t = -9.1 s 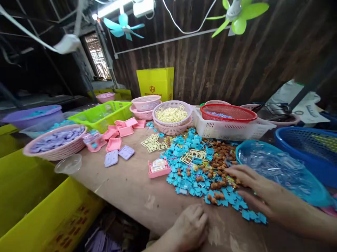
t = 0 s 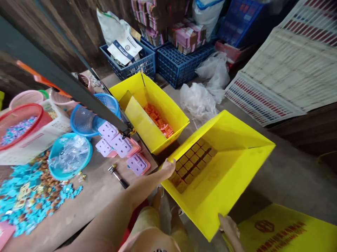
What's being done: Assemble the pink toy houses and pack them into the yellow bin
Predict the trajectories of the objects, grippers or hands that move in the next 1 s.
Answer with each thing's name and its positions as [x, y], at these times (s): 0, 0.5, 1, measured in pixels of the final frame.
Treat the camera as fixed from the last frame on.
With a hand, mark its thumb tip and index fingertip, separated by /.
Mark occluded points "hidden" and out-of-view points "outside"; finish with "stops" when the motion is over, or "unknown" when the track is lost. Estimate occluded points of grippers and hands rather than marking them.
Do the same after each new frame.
left hand: [177, 169]/[175, 164] [143, 169]/[151, 158] [118, 149]/[135, 145]

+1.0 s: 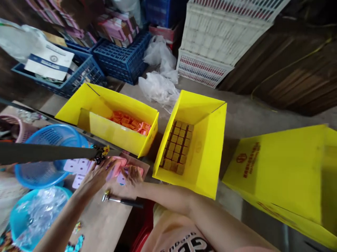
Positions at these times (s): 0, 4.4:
pink toy house with lilac base: [113, 167] [183, 165]
left hand: [102, 175]/[118, 161] [181, 164]/[179, 161]

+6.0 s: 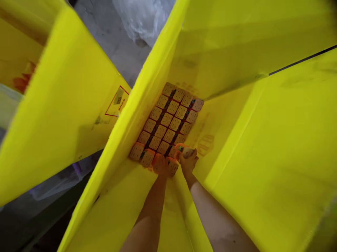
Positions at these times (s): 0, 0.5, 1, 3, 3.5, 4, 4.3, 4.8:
pink toy house with lilac base: [184, 151] [201, 151] [117, 250] hidden [155, 142] stops
pink toy house with lilac base: hidden hidden hidden [151, 135] [143, 136] stops
left hand: [168, 163]/[168, 158] [155, 210]/[155, 198] unknown
right hand: [180, 152]/[195, 149] [194, 152]/[217, 146] outside/[157, 184] unknown

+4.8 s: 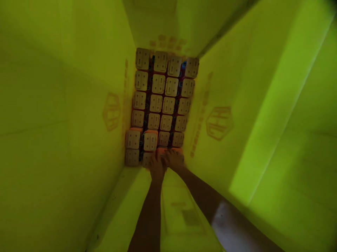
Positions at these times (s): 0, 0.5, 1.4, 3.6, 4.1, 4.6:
left hand: [161, 161]/[157, 152] [168, 163]/[163, 155] [169, 163]/[163, 154] [164, 160]/[157, 156] unknown
right hand: [165, 158]/[165, 152] [173, 158]/[175, 152] [175, 158]/[176, 152] [173, 150]/[174, 148] [183, 148]/[185, 146] unknown

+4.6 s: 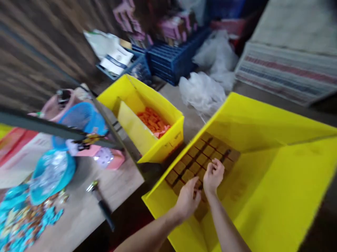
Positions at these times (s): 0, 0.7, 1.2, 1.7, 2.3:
pink toy house with lilac base: [109, 158] [102, 159] [141, 184] [221, 189] [207, 192]
pink toy house with lilac base: [82, 148] [82, 148] [154, 166] [200, 178] [196, 179]
left hand: [196, 192]/[197, 181] [73, 150]/[89, 135] unknown
right hand: [210, 162]/[211, 159] [101, 167]/[100, 156] [136, 191]/[147, 163] [215, 184]/[232, 187] [203, 189]/[214, 190]

